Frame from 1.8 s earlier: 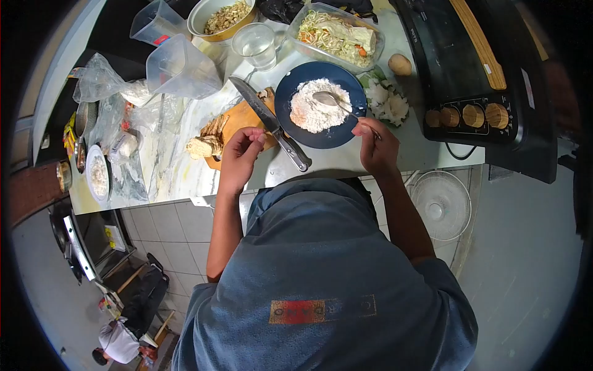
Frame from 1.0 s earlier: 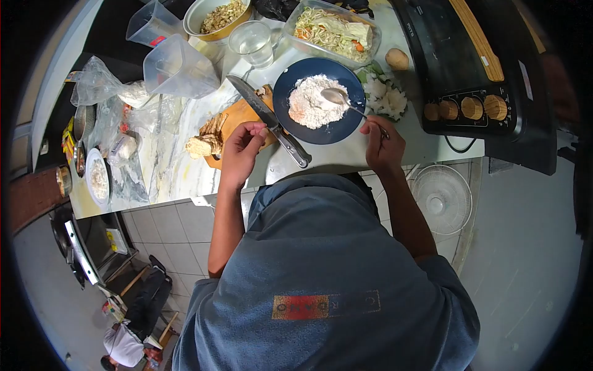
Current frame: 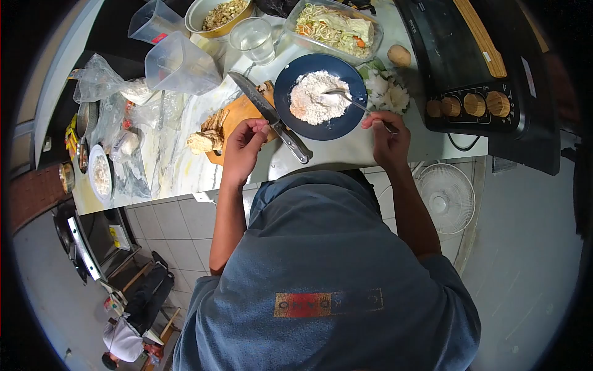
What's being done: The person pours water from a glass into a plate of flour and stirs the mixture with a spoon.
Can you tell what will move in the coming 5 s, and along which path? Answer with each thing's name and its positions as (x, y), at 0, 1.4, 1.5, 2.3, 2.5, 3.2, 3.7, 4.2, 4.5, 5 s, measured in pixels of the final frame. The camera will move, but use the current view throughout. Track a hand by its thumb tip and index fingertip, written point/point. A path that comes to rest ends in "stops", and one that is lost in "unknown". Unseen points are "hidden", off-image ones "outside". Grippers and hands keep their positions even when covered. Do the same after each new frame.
metal spoon: (357, 105) (353, 103) (355, 105) (367, 93) (364, 86) (356, 90) stops
clear drinking glass: (254, 41) (254, 41) (254, 41) (254, 41) (254, 41) (254, 41) (254, 41) (255, 35) (274, 47) (290, 65)
left hand: (265, 128)/(266, 123) (265, 129)/(265, 125) (265, 129)/(266, 125) (266, 131)/(266, 126) (266, 130)/(267, 124) (260, 128)/(260, 124) (245, 83)/(235, 72) (276, 49)/(252, 24) (282, 66)/(266, 27) (286, 88)/(287, 42)
right hand: (372, 120)/(369, 116) (368, 110)/(366, 110) (368, 109)/(367, 110) (390, 108)/(383, 105) (390, 103)/(380, 95) (375, 109)/(379, 98) (392, 106)/(407, 98) (408, 125)/(417, 119) (407, 119)/(416, 114) (408, 114)/(416, 109)

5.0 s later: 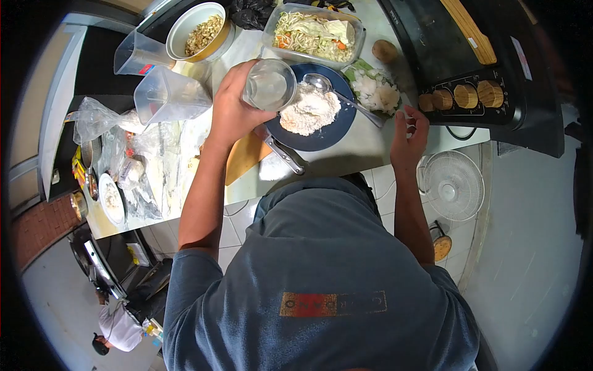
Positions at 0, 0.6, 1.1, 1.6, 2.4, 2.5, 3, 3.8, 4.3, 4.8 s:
clear drinking glass: (268, 85) (281, 96) stops
left hand: (269, 108)/(260, 63) (281, 115)/(277, 71) (282, 117)/(282, 75) (281, 119)/(282, 74) (279, 117)/(279, 74) stops
right hand: (397, 115)/(405, 108) (397, 117)/(410, 109) (399, 122)/(412, 114) (402, 126)/(414, 118) (404, 128)/(411, 123) (404, 128)/(411, 123) (403, 129)/(408, 124) (401, 128)/(406, 123) (400, 125)/(405, 120) (399, 122)/(403, 119)

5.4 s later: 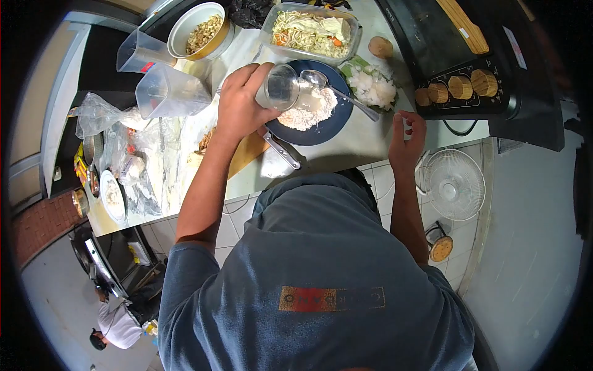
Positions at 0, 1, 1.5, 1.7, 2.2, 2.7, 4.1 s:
metal spoon: (340, 94) (341, 93) (339, 87) (337, 82) (347, 89) (326, 106) (335, 125)
clear drinking glass: (276, 87) (222, 61) (224, 60) (224, 60) (228, 63) stops
left hand: (273, 107)/(273, 67) (246, 73)/(218, 50) (246, 67)/(217, 53) (246, 67)/(217, 54) (248, 69)/(216, 56) (248, 104)/(197, 96) (235, 122)/(226, 113)
right hand: (395, 117)/(400, 113) (362, 113)/(380, 106) (357, 95)/(359, 97) (362, 83)/(357, 83) (377, 89)/(365, 90) (355, 116)/(347, 112) (367, 109)/(363, 120)

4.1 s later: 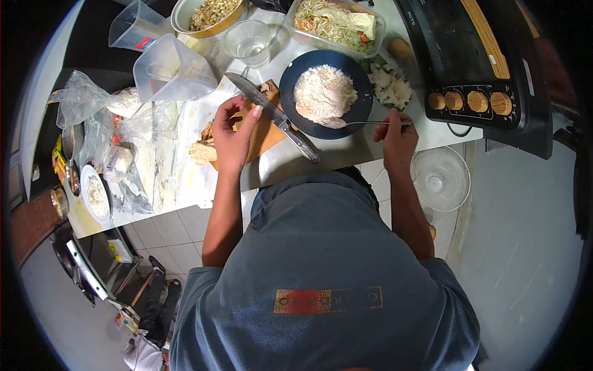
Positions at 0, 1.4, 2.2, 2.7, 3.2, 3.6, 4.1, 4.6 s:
metal spoon: (365, 122) (373, 86) (359, 109) (369, 108) (352, 96) (348, 107) (365, 98) (376, 103)
left hand: (255, 110)/(243, 99) (254, 106)/(248, 99) (255, 112)/(248, 105) (256, 113)/(251, 105) (262, 115)/(257, 108) (267, 113)/(262, 106) (268, 111)/(264, 105) (285, 85)/(276, 89)
right hand: (394, 110)/(387, 119) (395, 99)/(390, 95) (380, 122)/(374, 117) (392, 122)/(386, 115) (371, 101)/(364, 98) (369, 115)/(365, 110) (381, 109)/(376, 103) (390, 118)/(387, 111)

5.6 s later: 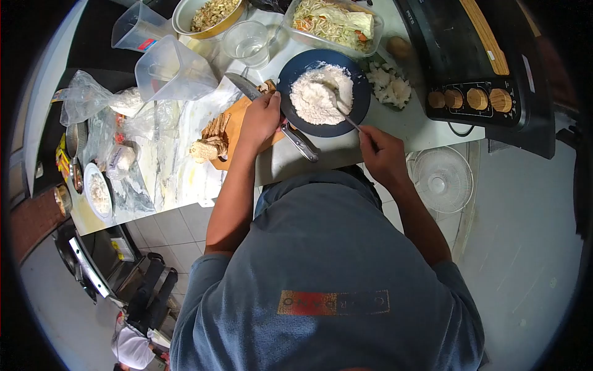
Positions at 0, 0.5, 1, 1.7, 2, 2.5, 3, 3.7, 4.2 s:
metal spoon: (347, 117) (365, 89) (350, 99) (362, 79) (347, 91) (351, 84) (358, 101) (367, 116) (342, 115)
left hand: (280, 94)/(282, 108) (279, 89)/(276, 98) (279, 82)/(278, 88) (275, 92)/(281, 93) (277, 93)/(282, 94) (277, 93)/(280, 97) (278, 93)/(280, 98) (280, 98)/(279, 99) (289, 106)/(290, 112)
right hand: (362, 136)/(361, 130) (381, 110)/(379, 100) (377, 112)/(369, 101) (388, 94)/(378, 83) (371, 99)/(365, 91) (372, 97)/(366, 89) (383, 115)/(376, 104) (380, 135)/(378, 126) (363, 138)/(358, 122)

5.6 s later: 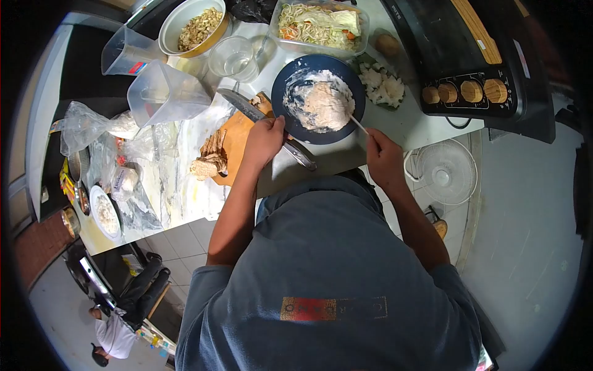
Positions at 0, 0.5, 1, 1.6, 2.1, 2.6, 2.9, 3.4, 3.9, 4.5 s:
metal spoon: (357, 122) (356, 114) (350, 126) (359, 115) (360, 119) (355, 123) (355, 123) (351, 123) (354, 115) (362, 110)
clear drinking glass: (234, 59) (234, 59) (235, 58) (282, 92) (300, 105) (304, 101) (305, 99) (306, 98) (249, 75) (232, 64)
left hand: (281, 116)/(281, 134) (264, 99)/(259, 107) (262, 64)/(226, 49) (286, 103)/(273, 69) (294, 113)/(295, 78) (295, 113)/(299, 75) (293, 113)/(300, 73) (298, 112)/(300, 72) (268, 93)/(244, 61) (256, 73)/(223, 55)
right hand: (370, 136)/(366, 128) (372, 144)/(367, 125) (373, 150)/(368, 132) (376, 137)/(373, 123) (376, 136)/(372, 125) (371, 137)/(365, 128) (371, 138)/(365, 129) (368, 140)/(363, 130) (367, 140)/(364, 127) (374, 132)/(371, 118)

